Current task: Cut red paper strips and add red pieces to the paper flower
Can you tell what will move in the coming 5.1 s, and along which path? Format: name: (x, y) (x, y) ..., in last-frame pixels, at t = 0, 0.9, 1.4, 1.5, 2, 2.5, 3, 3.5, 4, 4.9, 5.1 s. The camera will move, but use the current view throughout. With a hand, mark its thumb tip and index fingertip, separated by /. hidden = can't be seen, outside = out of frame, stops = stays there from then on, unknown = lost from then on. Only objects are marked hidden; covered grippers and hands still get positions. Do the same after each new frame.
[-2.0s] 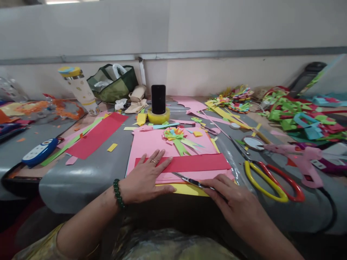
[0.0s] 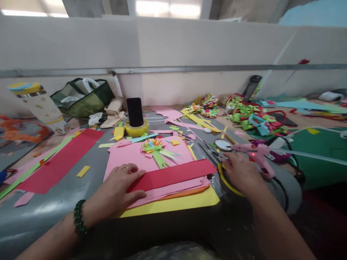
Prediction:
craft knife: (220, 156) (206, 147) stops
wide red paper strip: (171, 176) (149, 180) (148, 184) (149, 183) (150, 179) (151, 179) (160, 182) (155, 178) (154, 179) stops
left hand: (146, 190)/(146, 174) (121, 188)/(122, 192) (121, 193)/(121, 200) (123, 190)/(121, 198) (124, 182)/(119, 189) (123, 185)/(120, 188) (133, 193)/(135, 178) (120, 178)/(116, 185) (117, 171)/(109, 166) (105, 178)/(100, 179) (105, 181)/(99, 180)
right hand: (225, 157)/(221, 157) (167, 184)/(165, 185) (181, 184)/(175, 188) (181, 183)/(175, 187) (181, 176)/(181, 175) (182, 177)/(182, 174) (187, 173)/(190, 176) (192, 172)/(197, 174) (190, 170)/(194, 176) (193, 169)/(195, 170) (193, 170)/(196, 171)

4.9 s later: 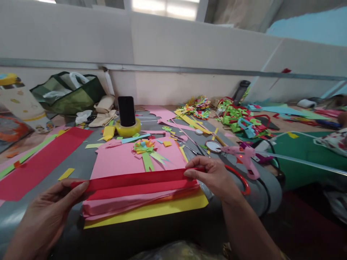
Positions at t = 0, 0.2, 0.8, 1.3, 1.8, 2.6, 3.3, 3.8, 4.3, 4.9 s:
left hand: (90, 182)/(84, 183) (89, 185)/(83, 184) (89, 179)/(83, 182) (85, 180)/(81, 183) (98, 177)/(93, 182) (101, 179)/(94, 185) (97, 183)/(120, 182) (115, 205)/(133, 179) (127, 224)/(130, 188) (133, 235)/(138, 180)
right hand: (183, 172)/(185, 172) (184, 172)/(186, 173) (181, 166)/(186, 169) (178, 164)/(182, 168) (183, 162)/(185, 154) (178, 169)/(179, 167) (179, 172)/(162, 171) (179, 177)/(163, 176) (183, 181)/(168, 179) (182, 183)/(164, 180)

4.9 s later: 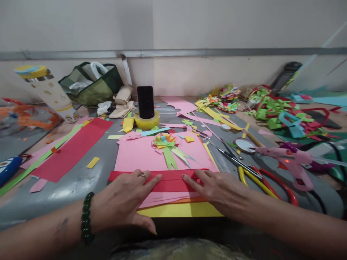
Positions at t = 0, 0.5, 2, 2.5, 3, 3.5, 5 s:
craft knife: (230, 149) (230, 149) (230, 149) (230, 149) (230, 149) (230, 149) (240, 191)
wide red paper strip: (168, 181) (163, 180) (172, 179) (173, 179) (158, 178) (161, 178) (160, 180)
left hand: (158, 237)/(160, 177) (133, 233)/(128, 180) (149, 218)/(144, 180) (144, 212)/(141, 179) (164, 220)/(156, 175) (179, 193)/(170, 182) (189, 177)/(188, 185)
right hand: (208, 186)/(186, 180) (220, 185)/(205, 183) (206, 181)/(200, 172) (222, 172)/(216, 170) (185, 181)/(185, 177) (223, 178)/(216, 178) (276, 208)/(257, 198)

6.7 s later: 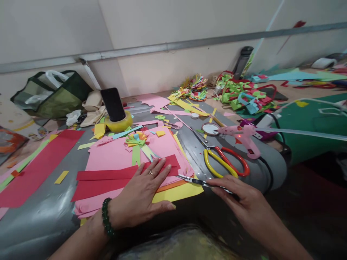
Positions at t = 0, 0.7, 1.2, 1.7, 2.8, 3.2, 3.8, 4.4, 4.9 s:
craft knife: (201, 182) (195, 180) (187, 182) (193, 180) (189, 182) (176, 187) (181, 183) (160, 191) (147, 192)
right hand: (216, 187)/(206, 184) (207, 184)/(198, 180) (201, 184)/(191, 181) (206, 184)/(199, 180) (204, 185)/(195, 182) (189, 190)/(178, 185) (196, 185)/(187, 181) (177, 191)/(168, 188) (168, 191)/(160, 188)

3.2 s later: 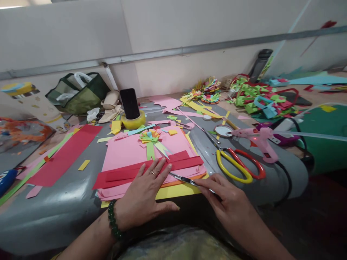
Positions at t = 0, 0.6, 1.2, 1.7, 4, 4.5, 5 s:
craft knife: (191, 181) (195, 178) (178, 183) (167, 182) (230, 143) (207, 135) (207, 135)
narrow red paper strip: hidden hidden hidden hidden (171, 165) (163, 168) (175, 174)
left hand: (178, 208)/(172, 166) (181, 200)/(172, 163) (171, 206)/(164, 164) (140, 211)/(140, 166) unknown
right hand: (202, 186)/(190, 182) (208, 182)/(199, 178) (190, 186)/(181, 183) (181, 185)/(172, 183) (224, 141)/(221, 137) (198, 155)/(200, 152) (202, 161)/(198, 163)

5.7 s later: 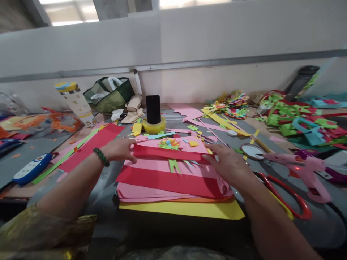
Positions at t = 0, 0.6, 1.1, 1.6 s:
left hand: (137, 159)/(135, 149) (150, 181)/(160, 181) (145, 177)/(142, 185) (143, 179)/(141, 174)
right hand: (207, 153)/(205, 150) (180, 196)/(176, 182) (192, 182)/(193, 190) (196, 186)/(202, 186)

